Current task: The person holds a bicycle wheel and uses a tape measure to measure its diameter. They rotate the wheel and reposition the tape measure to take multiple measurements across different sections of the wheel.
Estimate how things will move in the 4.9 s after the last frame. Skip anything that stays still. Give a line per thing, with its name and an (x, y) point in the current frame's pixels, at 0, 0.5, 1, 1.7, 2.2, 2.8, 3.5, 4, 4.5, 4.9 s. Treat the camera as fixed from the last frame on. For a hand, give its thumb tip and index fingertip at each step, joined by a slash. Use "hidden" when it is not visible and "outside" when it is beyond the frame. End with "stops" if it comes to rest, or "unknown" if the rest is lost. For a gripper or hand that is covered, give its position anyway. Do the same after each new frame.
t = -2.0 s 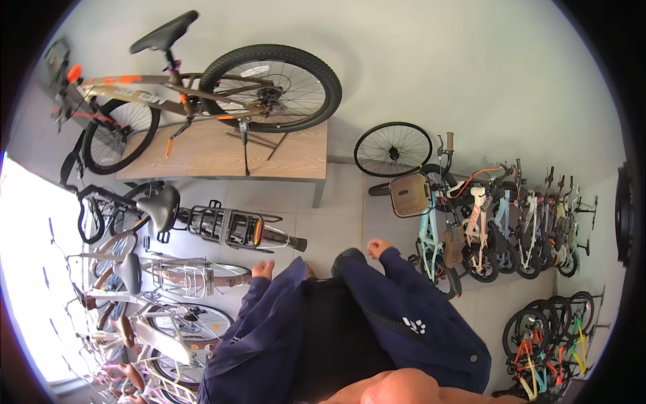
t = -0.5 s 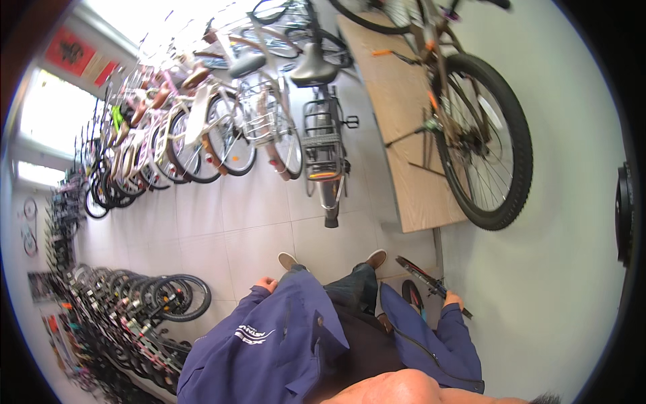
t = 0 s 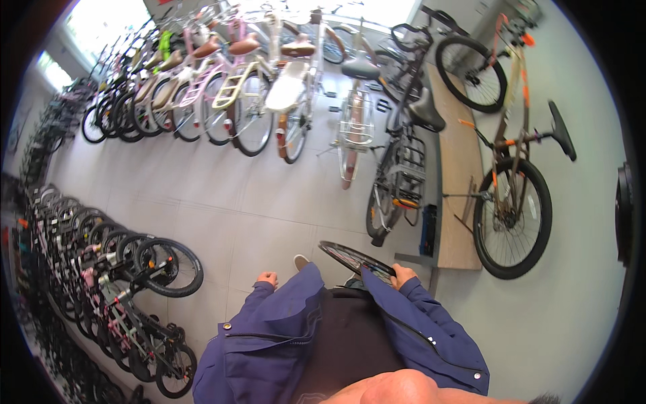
black bicycle wheel with colored spokes: (358, 263) (190, 174) (100, 156) (61, 150) (55, 132) (43, 143) (38, 143) (33, 141) (26, 148) (25, 149)
left hand: (274, 272)/(275, 274) (209, 235)/(215, 237) (105, 236)/(115, 229) (65, 211)/(74, 204) (54, 187)/(61, 182) (44, 183)/(46, 180) (37, 181)/(39, 174) (32, 176)/(33, 170) (29, 181)/(30, 176) (27, 183)/(28, 178)
right hand: (392, 276)/(395, 270) (289, 162)/(287, 161) (192, 117)/(187, 121) (122, 106)/(120, 110) (106, 99)/(104, 103) (85, 110)/(83, 113) (71, 113)/(72, 116) (43, 155)/(40, 156) (40, 158)/(39, 157) (39, 153)/(38, 152)

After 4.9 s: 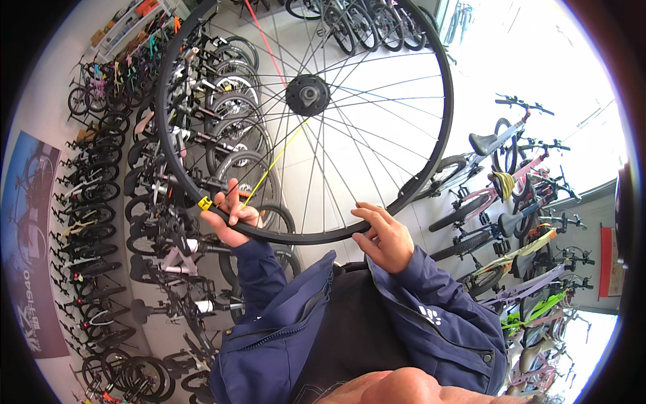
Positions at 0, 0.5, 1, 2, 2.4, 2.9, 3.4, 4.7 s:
black bicycle wheel with colored spokes: (307, 96) (311, 44) (311, 33) (309, 9) (323, 11) (333, 22) (337, 18) (347, 11)
left hand: (204, 217)/(217, 194) (218, 150)/(236, 125) (228, 111)/(244, 90) (226, 54)/(244, 41) (239, 43)/(254, 38) (253, 41)/(261, 50) (256, 38)/(265, 46) (273, 24)/(280, 34)
right hand: (362, 236)/(360, 216) (403, 114)/(405, 97) (389, 75)/(393, 58) (371, 15)/(370, 5) (381, 17)/(381, 8) (384, 31)/(385, 12) (385, 11)/outside outside

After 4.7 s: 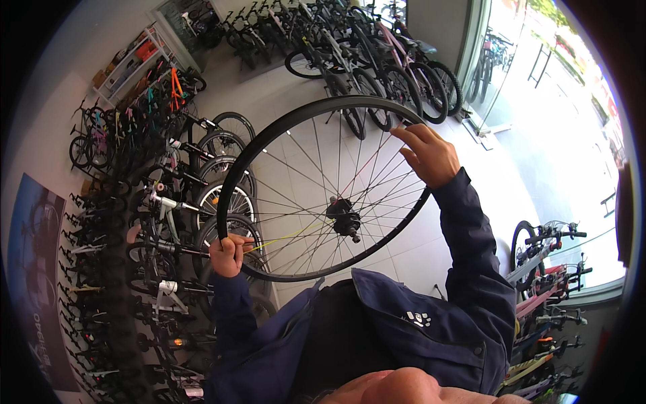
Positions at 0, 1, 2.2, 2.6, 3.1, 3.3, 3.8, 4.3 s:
black bicycle wheel with colored spokes: (340, 211) (346, 211) (353, 216) (349, 217) (347, 212) (346, 208) (331, 178) (317, 156)
left hand: (223, 243)/(240, 242) (253, 223)/(262, 227) (280, 210)/(281, 217) (274, 202)/(284, 214) (251, 192)/(283, 201) (272, 199)/(285, 205) (239, 226)/(254, 223) (227, 223)/(243, 218)
right hand: (406, 149)/(397, 130) (377, 148)/(358, 131) (320, 179)/(326, 156) (309, 193)/(332, 142) (298, 196)/(337, 138) (299, 195)/(336, 135) (406, 177)/(416, 162) (383, 191)/(382, 193)

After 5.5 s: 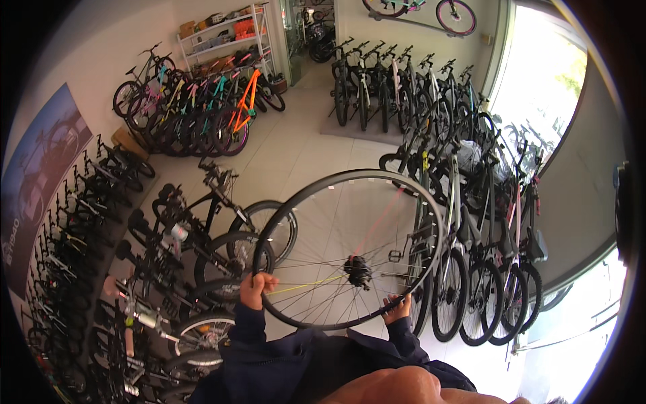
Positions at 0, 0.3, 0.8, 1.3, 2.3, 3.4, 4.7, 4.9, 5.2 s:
black bicycle wheel with colored spokes: (355, 267) (329, 206) (331, 140) (344, 103) (369, 78) (373, 70) stops
left hand: (258, 277)/(268, 279) (253, 217)/(259, 226) (272, 137)/(275, 145) (296, 102)/(299, 109) (336, 71)/(337, 76) (345, 66)/(345, 70) stops
right hand: (410, 294)/(394, 296) (396, 234)/(382, 240) (387, 172)/(376, 175) (391, 126)/(382, 128) (403, 99)/(396, 99) (405, 85)/(399, 86) stops

